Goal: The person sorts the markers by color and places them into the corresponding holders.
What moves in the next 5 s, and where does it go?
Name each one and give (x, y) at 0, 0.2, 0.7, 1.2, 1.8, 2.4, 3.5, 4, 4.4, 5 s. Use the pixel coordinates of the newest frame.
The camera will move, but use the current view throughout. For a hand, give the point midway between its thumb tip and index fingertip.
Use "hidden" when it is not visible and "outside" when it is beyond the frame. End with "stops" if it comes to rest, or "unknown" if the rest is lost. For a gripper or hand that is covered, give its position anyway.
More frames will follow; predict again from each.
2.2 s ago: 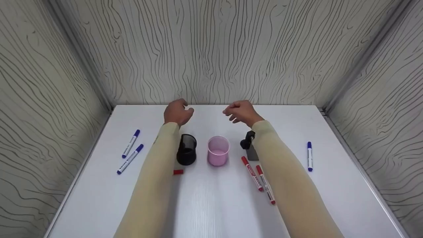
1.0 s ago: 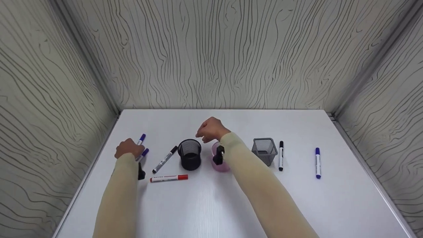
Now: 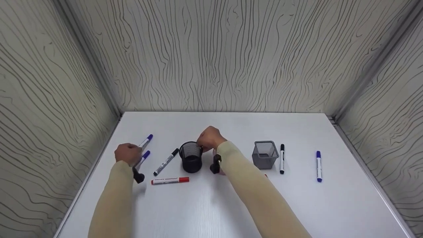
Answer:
blue-capped marker: (143, 143) (149, 139) (160, 126) (152, 132) (164, 130) (179, 131) (190, 147) stops
left hand: (145, 155) (148, 144) (153, 130) (154, 126) (164, 124) (183, 125) (198, 146) (199, 151) (191, 145) (144, 153)

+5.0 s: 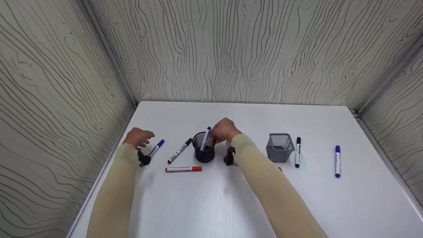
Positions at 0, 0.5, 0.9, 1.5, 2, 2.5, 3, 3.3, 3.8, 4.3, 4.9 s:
blue-capped marker: (153, 152) (154, 151) (152, 151) (152, 151) (156, 148) (160, 145) (163, 143) (167, 141) (176, 135) (180, 133) (187, 130)
left hand: (158, 142) (157, 158) (156, 161) (157, 161) (162, 157) (166, 153) (170, 150) (174, 148) (183, 143) (188, 140) (195, 135)

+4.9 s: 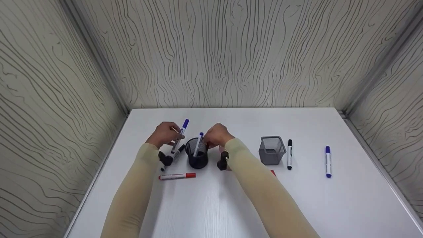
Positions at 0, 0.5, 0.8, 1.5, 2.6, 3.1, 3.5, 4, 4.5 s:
blue-capped marker: (180, 136) (185, 131) (186, 128) (190, 129) (191, 138) (193, 144) stops
left hand: (188, 141) (193, 136) (194, 133) (196, 134) (197, 142) (197, 144) (196, 143) (194, 144) (196, 148)

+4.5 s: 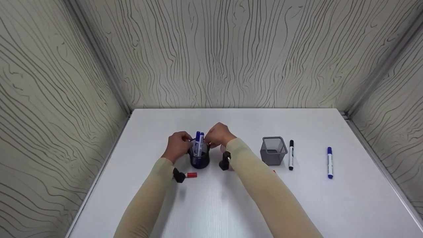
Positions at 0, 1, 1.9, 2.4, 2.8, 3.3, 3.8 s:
right hand: (211, 146) (244, 127) (281, 130) (305, 138) (325, 148) (337, 159) (334, 167)

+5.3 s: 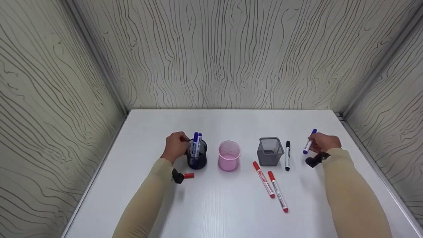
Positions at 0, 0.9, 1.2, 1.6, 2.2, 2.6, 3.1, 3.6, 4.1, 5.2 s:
blue-capped marker: (310, 141) (276, 120) (260, 115) (240, 114) (220, 116) (211, 120) (203, 128) (199, 134) (200, 139) (201, 146)
right hand: (315, 144) (279, 122) (264, 118) (245, 116) (226, 119) (217, 122) (208, 131) (205, 138) (205, 142) (214, 134)

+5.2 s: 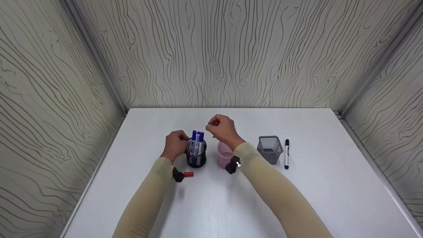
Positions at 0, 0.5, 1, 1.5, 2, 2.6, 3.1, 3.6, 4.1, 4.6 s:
left hand: (194, 147) (194, 147) (194, 147) (194, 148) (191, 142) (183, 163) (182, 178) (179, 183) (179, 184) (183, 181)
right hand: (213, 132) (219, 130) (229, 130) (237, 139) (239, 145) stops

